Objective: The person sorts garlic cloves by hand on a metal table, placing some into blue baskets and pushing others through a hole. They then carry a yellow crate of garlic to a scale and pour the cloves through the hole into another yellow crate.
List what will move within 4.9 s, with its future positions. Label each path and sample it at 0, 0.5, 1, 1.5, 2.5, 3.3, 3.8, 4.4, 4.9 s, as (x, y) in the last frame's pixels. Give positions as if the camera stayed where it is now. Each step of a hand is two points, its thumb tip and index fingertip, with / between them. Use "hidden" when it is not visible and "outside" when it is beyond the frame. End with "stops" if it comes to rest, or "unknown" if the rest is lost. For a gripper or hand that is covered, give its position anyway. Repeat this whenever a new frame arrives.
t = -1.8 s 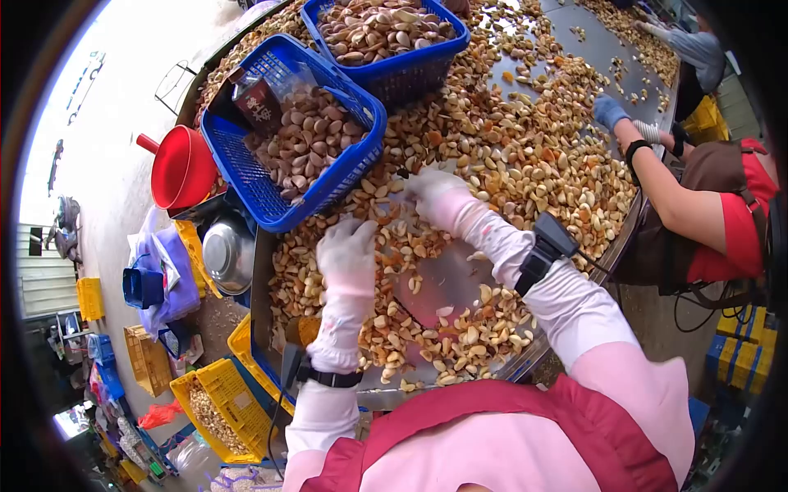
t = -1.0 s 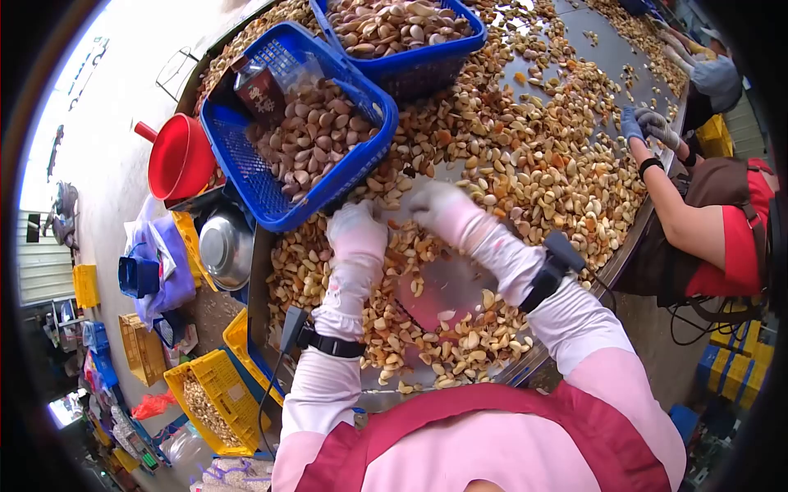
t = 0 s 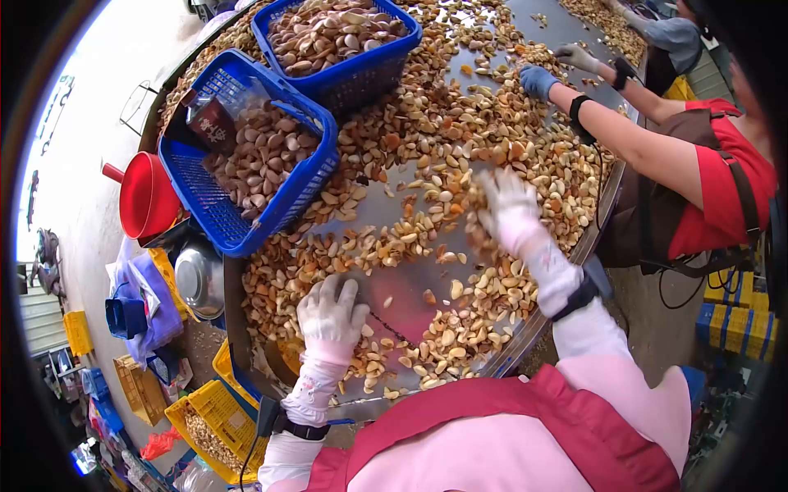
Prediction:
left hand: (368, 306)/(357, 282) (367, 244)/(363, 219) (418, 269)/(420, 255) (436, 302)/(442, 296) (411, 305)/(406, 275) (447, 276)/(448, 273) (265, 192)/(249, 182) (372, 323)/(373, 299) (425, 377)/(436, 367)
right hand: (485, 213)/(483, 176) (440, 246)/(438, 236) (446, 220)/(444, 206) (509, 281)/(502, 270) (514, 295)/(510, 285) (484, 287)/(481, 287) (320, 126)/(316, 155) (450, 363)/(434, 334) (457, 284)/(455, 281)

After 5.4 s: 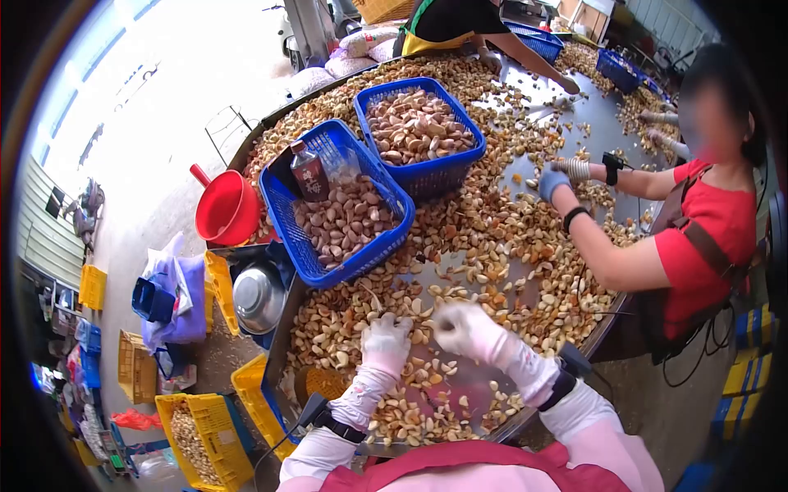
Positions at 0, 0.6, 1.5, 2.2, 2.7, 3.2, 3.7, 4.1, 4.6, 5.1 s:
left hand: (405, 341)/(405, 328) (407, 380)/(400, 352) (411, 354)/(411, 350) (405, 409)/(409, 407) (455, 412)/(463, 404) (354, 388)/(349, 383) (370, 379)/(371, 372) (398, 365)/(396, 362) (287, 267)/(285, 268) (322, 375)/(331, 375)
right hand: (438, 338)/(436, 328) (500, 333)/(507, 294) (486, 375)/(483, 357) (484, 399)/(483, 391) (493, 282)/(508, 249) (466, 411)/(456, 361) (439, 345)/(434, 338) (444, 347)/(446, 339) (406, 274)/(410, 256) (363, 399)/(339, 371)

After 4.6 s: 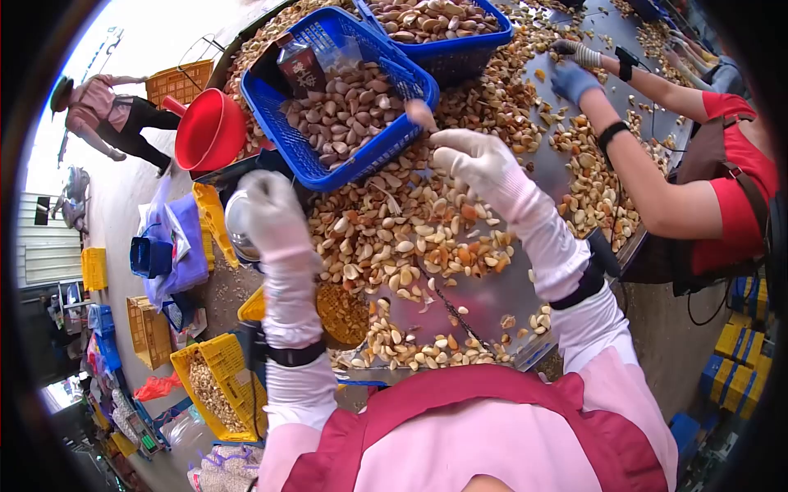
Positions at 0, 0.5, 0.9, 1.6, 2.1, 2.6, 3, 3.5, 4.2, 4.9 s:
handful of garlic cloves: hidden hidden hidden hidden hidden hidden hidden hidden (371, 215) (476, 280)
left hand: (282, 172)/(279, 175) (335, 297)/(344, 295) (322, 265)/(319, 261) (299, 122)/(287, 120) (423, 361)/(418, 349) (438, 341)/(439, 331) (427, 292)/(427, 286) (382, 301)/(377, 294) (354, 255)/(345, 245) (427, 325)/(436, 308)
right hand: (435, 165)/(435, 146) (384, 321)/(355, 291) (437, 140)/(454, 112) (453, 321)/(443, 272) (560, 260)/(577, 224) (503, 343)/(518, 291) (516, 291)/(514, 291) (436, 275)/(433, 269) (369, 243)/(369, 200) (484, 333)/(476, 268)

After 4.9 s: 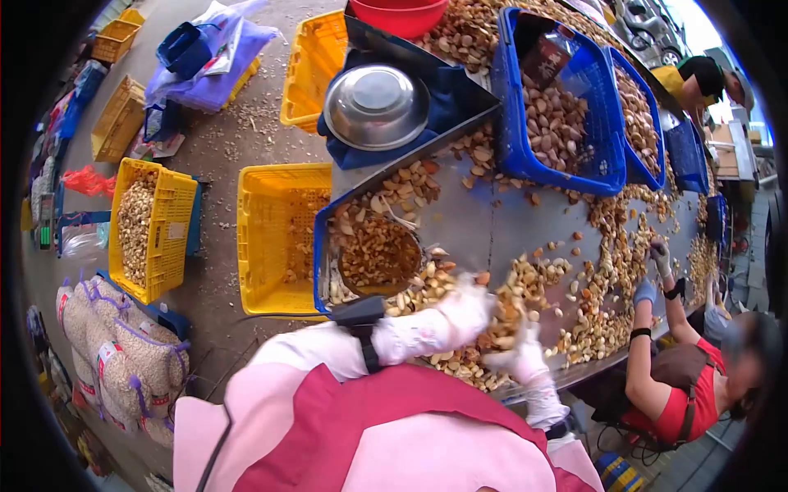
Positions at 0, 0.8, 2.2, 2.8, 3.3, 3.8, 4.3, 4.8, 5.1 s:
handful of garlic cloves: (507, 315) (525, 284) hidden hidden hidden hidden hidden hidden hidden
left hand: (465, 327)/(478, 317) (447, 264)/(450, 260) (577, 265)/(583, 239) (599, 226)/(599, 204) (534, 302)/(551, 281) (502, 269)/(508, 249) (488, 366)/(513, 353) (486, 384)/(497, 383) (527, 314)/(538, 307)
right hand: (490, 360)/(521, 307) (553, 280)/(572, 262) (625, 245)/(623, 241) (614, 188)/(612, 180) (591, 289)/(607, 271) (549, 273)/(545, 268) (561, 286)/(563, 282) (564, 300)/(568, 293) (541, 310)/(541, 302)

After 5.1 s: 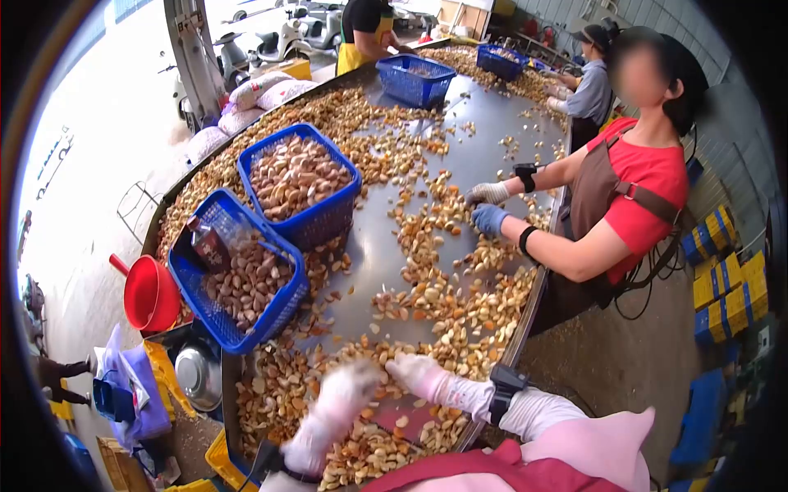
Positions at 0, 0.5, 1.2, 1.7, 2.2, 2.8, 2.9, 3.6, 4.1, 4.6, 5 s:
left hand: (376, 395)/(380, 381) (331, 388)/(313, 371) (307, 364)/(303, 355) (293, 364)/(289, 358) (290, 353)/(285, 351) (282, 346)/(282, 342) (283, 346)/(284, 343) (297, 346)/(294, 353) (221, 287)/(210, 269) (318, 409)/(300, 388) (305, 357)/(304, 349)
right hand: (398, 370)/(394, 366) (355, 366)/(353, 361) (358, 378)/(356, 376) (312, 351)/(309, 344) (296, 324)/(293, 316) (304, 332)/(300, 323) (301, 336)/(296, 325) (309, 313)/(311, 311) (265, 289)/(258, 277) (383, 404)/(370, 381) (339, 356)/(337, 353)

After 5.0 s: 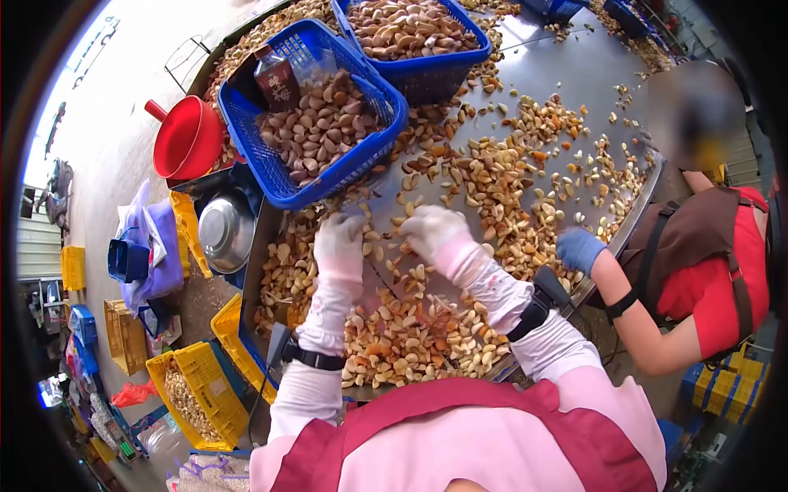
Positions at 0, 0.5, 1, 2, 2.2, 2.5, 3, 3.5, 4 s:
left hand: (364, 230)/(366, 220) (353, 215)/(352, 215) (430, 358)/(457, 343) (373, 314)/(375, 306) (418, 326)/(417, 319) (372, 326)/(372, 321) (317, 318)/(314, 310) (309, 301)/(310, 297) (332, 312)/(329, 307)
right hand: (408, 238)/(406, 234) (368, 198)/(368, 194) (378, 124)/(393, 77) (435, 291)/(429, 287) (433, 308)/(428, 300) (431, 304)/(429, 300) (383, 238)/(379, 224) (339, 274)/(336, 267) (360, 295)/(357, 290)

